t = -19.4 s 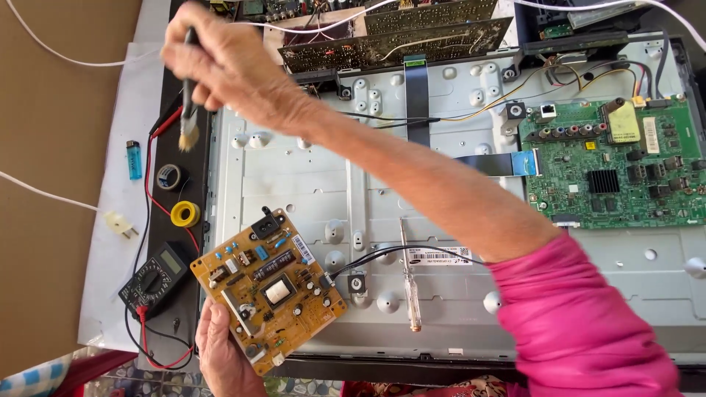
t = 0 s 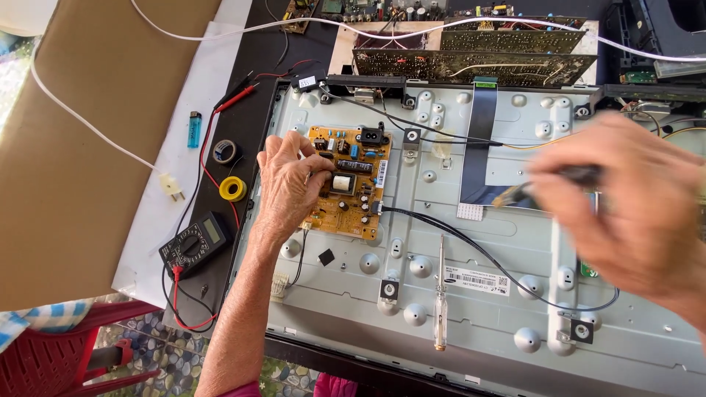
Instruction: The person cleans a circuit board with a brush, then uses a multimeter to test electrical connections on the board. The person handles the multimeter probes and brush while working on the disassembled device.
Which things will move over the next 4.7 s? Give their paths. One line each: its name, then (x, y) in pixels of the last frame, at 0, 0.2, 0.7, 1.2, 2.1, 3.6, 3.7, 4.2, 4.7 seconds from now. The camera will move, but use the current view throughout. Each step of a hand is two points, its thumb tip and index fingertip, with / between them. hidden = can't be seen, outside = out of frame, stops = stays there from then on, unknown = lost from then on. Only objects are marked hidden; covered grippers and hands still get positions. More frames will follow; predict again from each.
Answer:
black-handled paintbrush: (557, 184) (507, 173) (424, 155) (427, 150) (487, 104) (439, 110) (438, 112) (437, 117) (443, 118)
left hand: (329, 169)/(332, 166) (328, 168)/(330, 166) (325, 170)/(327, 173) (324, 180)/(328, 173) (317, 172)/(328, 161) (345, 194)/(337, 172) stops
right hand: (555, 170)/(548, 171) (403, 133)/(398, 137) (352, 164)/(350, 158) (365, 162)/(354, 162) (386, 117)/(388, 111) (374, 128)/(384, 127) (375, 129)/(385, 129) (375, 136)/(372, 133) (369, 138)/(370, 132)

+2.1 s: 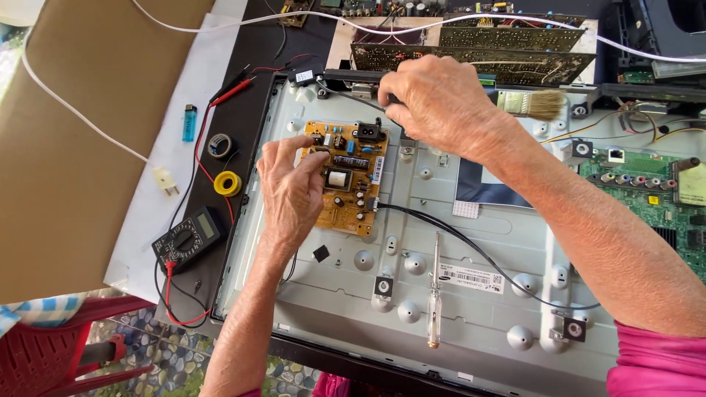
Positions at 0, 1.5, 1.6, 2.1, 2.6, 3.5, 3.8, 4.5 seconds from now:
black-handled paintbrush: (485, 100) (437, 106) (437, 107) (435, 113) (441, 114) (435, 119) (439, 119) (440, 123)
left hand: (314, 166)/(325, 155) (341, 189)/(334, 167) (342, 189)/(335, 169) (341, 192)/(334, 171) (342, 189)/(335, 169) (292, 164)/(293, 162) stops
right hand: (384, 112)/(387, 105) (372, 123)/(382, 122) (373, 124)/(383, 124) (373, 132)/(370, 128) (366, 133)/(368, 127) (366, 143)/(376, 131) (370, 141)/(378, 131) (372, 139)/(377, 129)

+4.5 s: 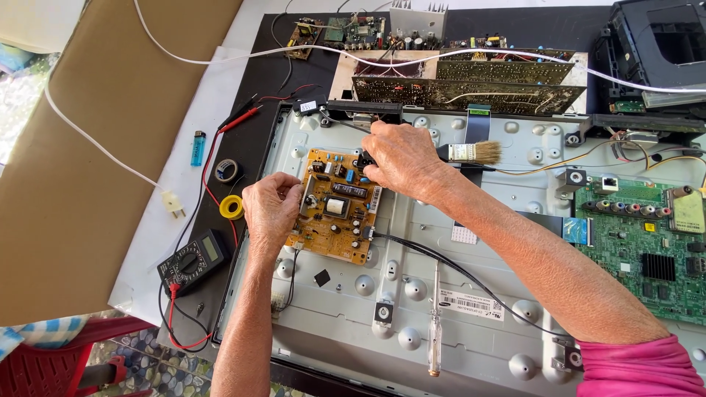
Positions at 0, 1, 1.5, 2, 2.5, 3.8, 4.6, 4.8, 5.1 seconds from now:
black-handled paintbrush: (440, 152) (438, 137) (437, 142) (434, 143) (435, 144) (438, 143) stops
left hand: (299, 188)/(300, 184) (299, 195)/(301, 187) (300, 194)/(302, 187) (294, 195)/(297, 186) (343, 260)/(333, 241) (350, 253)/(348, 245) (291, 259)/(280, 244) (298, 254)/(289, 236) (298, 247)/(292, 236)
right hand: (374, 167)/(379, 157) (369, 166)/(380, 154) (370, 169)/(379, 159) (368, 170)/(378, 158) (369, 161)/(375, 156) (374, 165)/(378, 155) (387, 163)/(382, 160) (389, 163)/(384, 161) (379, 169)/(381, 156)

